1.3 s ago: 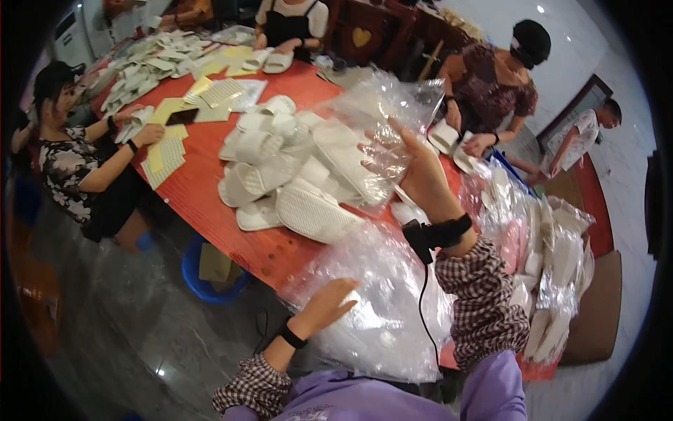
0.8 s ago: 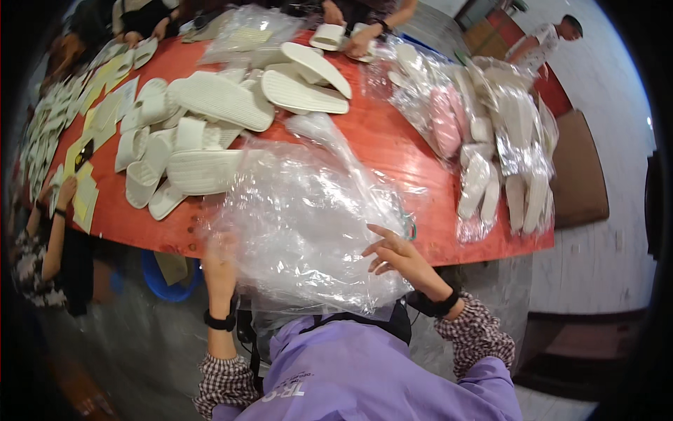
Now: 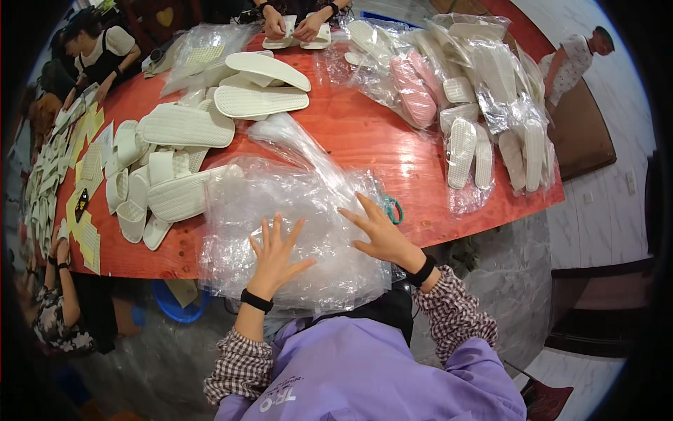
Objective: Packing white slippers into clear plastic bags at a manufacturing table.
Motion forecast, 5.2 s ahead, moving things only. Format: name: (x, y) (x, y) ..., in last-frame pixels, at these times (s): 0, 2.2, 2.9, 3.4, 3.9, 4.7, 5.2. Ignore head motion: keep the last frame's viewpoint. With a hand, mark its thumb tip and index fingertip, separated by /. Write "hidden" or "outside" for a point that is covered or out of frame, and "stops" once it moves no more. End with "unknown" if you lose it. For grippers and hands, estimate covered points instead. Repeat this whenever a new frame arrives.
clear plastic bag: (294, 234) (278, 239) (278, 239) (278, 239) hidden hidden hidden
clear plastic bag: (469, 163) (426, 166) (136, 88) (162, 87) (286, 229) (286, 232) (294, 234)
pair of white slippers: (469, 154) (428, 170) (104, 114) (92, 163) hidden hidden hidden
left hand: (311, 264)/(301, 222) (321, 263)/(309, 231) (337, 256)/(326, 226) (335, 259)/(324, 227) (217, 235)/(234, 216) (191, 271)/(164, 245) (311, 259)/(304, 221)
right hand: (361, 229)/(350, 206) (466, 174)/(456, 172) (154, 29)/(157, 29) (174, 19)/(167, 19) (368, 216)/(363, 195) (350, 229)/(345, 197) (366, 224)/(361, 202)

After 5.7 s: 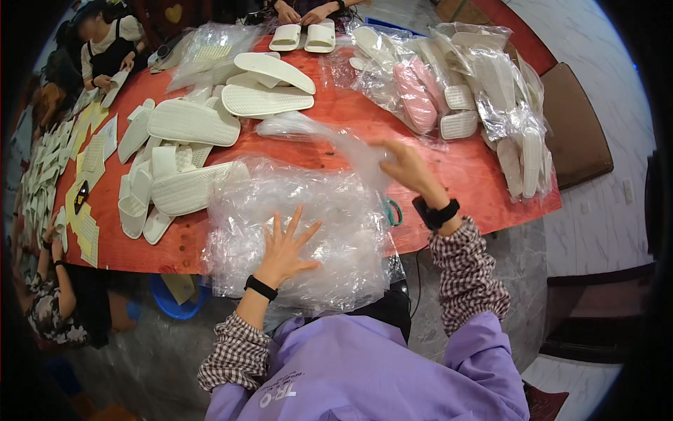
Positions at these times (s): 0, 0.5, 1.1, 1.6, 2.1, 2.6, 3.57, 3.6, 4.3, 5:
clear plastic bag: (459, 116) (459, 116) (450, 121) (432, 138) (421, 199) (430, 188) (146, 122) (144, 120) (98, 112) (283, 229)
pair of white slippers: (459, 112) (459, 112) (454, 112) (436, 141) (417, 205) (424, 188) (141, 156) (139, 155) (108, 168) (107, 195)
left hand: (317, 268)/(319, 224) (314, 281)/(306, 238) (313, 288)/(295, 246) (310, 289)/(294, 244) (316, 286)/(300, 242) (324, 279)/(311, 237) (298, 243)/(269, 216) (292, 241)/(262, 216) (272, 236)/(243, 214) (189, 244)/(217, 220)
right hand: (383, 168)/(370, 145) (350, 238)/(334, 215) (444, 145)/(442, 146) (406, 163)/(395, 163) (468, 215)/(472, 222) (461, 219)/(456, 213) (168, 83)/(169, 71) (166, 82)/(164, 71) unknown

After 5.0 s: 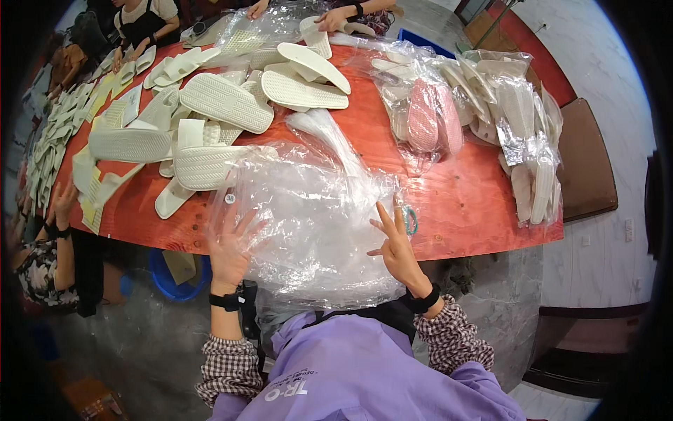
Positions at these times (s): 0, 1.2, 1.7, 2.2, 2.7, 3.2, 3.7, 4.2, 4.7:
clear plastic bag: (305, 221) (305, 234) (315, 231) stops
clear plastic bag: (431, 121) (431, 121) (431, 121) (431, 121) (431, 121) (433, 125) (458, 121) (177, 70) (214, 68)
pair of pink slippers: (433, 116) (433, 116) (433, 116) (433, 116) (433, 116) (436, 120) (460, 118) (172, 73) (151, 133)
left hand: (207, 222)/(238, 203) (326, 247)/(322, 207) (318, 263)/(313, 222) (324, 266)/(322, 225) (321, 266)/(319, 227) (325, 270)/(319, 234) (330, 262)/(325, 226) (342, 261)/(338, 224) (337, 254)/(330, 217)
right hand: (387, 247)/(377, 205) (379, 246)/(362, 218) (395, 219)/(393, 190) (417, 172)/(409, 150) (413, 195)/(406, 182) (454, 145)/(453, 143) (490, 114)/(496, 104) outside/(215, 1) outside

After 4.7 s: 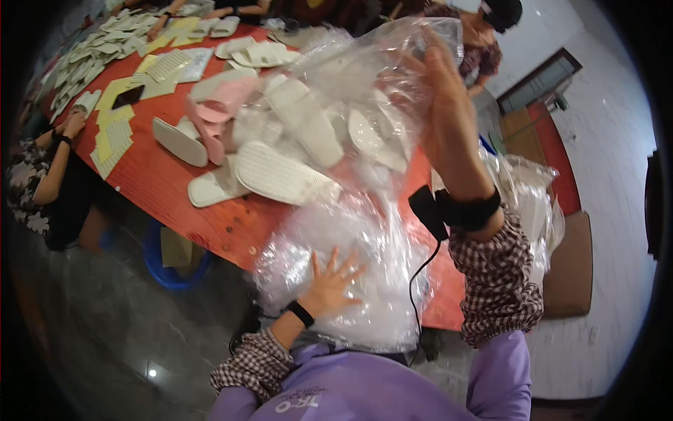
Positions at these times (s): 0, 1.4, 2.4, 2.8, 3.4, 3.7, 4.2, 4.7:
clear plastic bag: (357, 100) (340, 271) stops
clear plastic bag: hidden (464, 209) (464, 209) (458, 209) (489, 288) (482, 285) (487, 267) (347, 54)
pair of white slippers: hidden (455, 198) (455, 198) (455, 198) (483, 287) (478, 288) (490, 266) (346, 50)
left hand: (359, 300)/(365, 266) (355, 302)/(365, 263) (346, 303)/(349, 268) (353, 307)/(354, 273) unknown
right hand: (435, 53)/(418, 37) (404, 296)/(409, 274) (440, 249)/(440, 242) (463, 247)/(461, 244) (458, 294)/(472, 283) (441, 280)/(456, 261) (476, 273)/(479, 266) (402, 52)/(413, 21)

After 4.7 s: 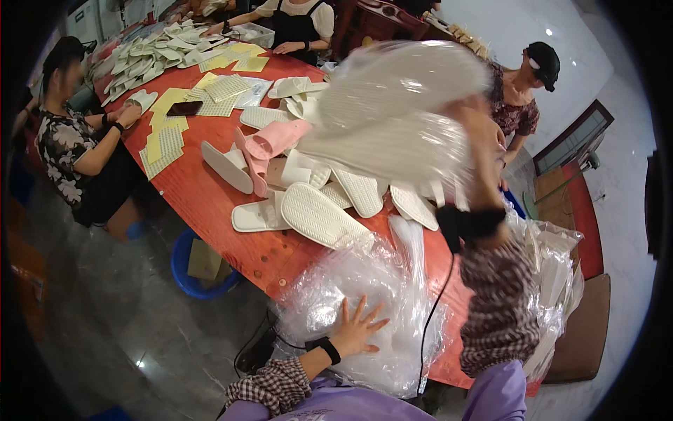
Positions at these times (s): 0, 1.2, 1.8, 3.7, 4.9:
clear plastic bag: (394, 116) (290, 107) (324, 210) (362, 320) (359, 311)
pair of white slippers: (394, 114) (282, 124) (307, 200) (197, 120) hidden
left hand: (374, 351)/(386, 319) (374, 352)/(387, 320) (372, 350)/(385, 319) (336, 294)/(339, 278) (305, 321)/(325, 298)
right hand: (444, 120)/(457, 89) (324, 78)/(318, 54) (360, 150)/(368, 132) (429, 365)/(456, 318) (421, 354)/(438, 320)

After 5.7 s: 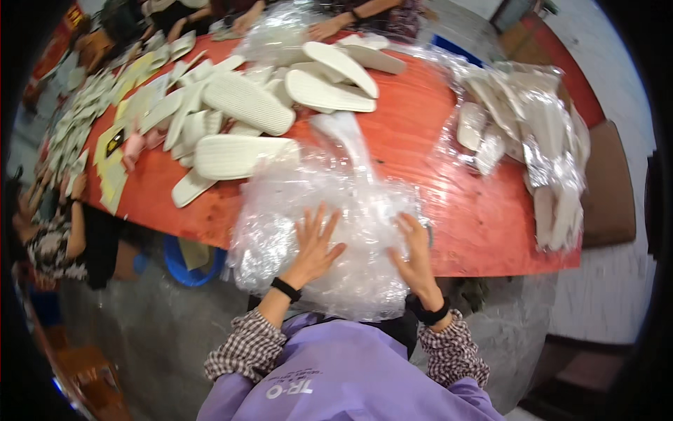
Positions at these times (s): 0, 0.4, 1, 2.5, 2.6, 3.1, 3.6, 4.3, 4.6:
bagged pair of white slippers: hidden hidden hidden (495, 178) (456, 163) stops
bagged pair of white slippers: hidden hidden hidden (558, 211) (558, 211) (539, 205) (477, 178) (457, 191) (457, 191)
bagged pair of white slippers: hidden hidden hidden (576, 218) (576, 218) (576, 218) (576, 218) (559, 224) (529, 208)
left hand: (347, 247)/(338, 213) (353, 259)/(350, 220) (343, 265)/(342, 226) (325, 249)/(324, 212) (324, 250)/(323, 213) (327, 248)/(322, 212) (320, 248)/(317, 213) (330, 260)/(324, 229) (332, 263)/(326, 232)
right hand: (391, 250)/(399, 217) (411, 224)/(406, 196) (379, 249)/(373, 225) (494, 225)/(496, 201) (515, 217)/(517, 204) (530, 228)/(546, 215) (465, 212)/(474, 192) (544, 244)/(555, 231) (511, 233)/(513, 222)

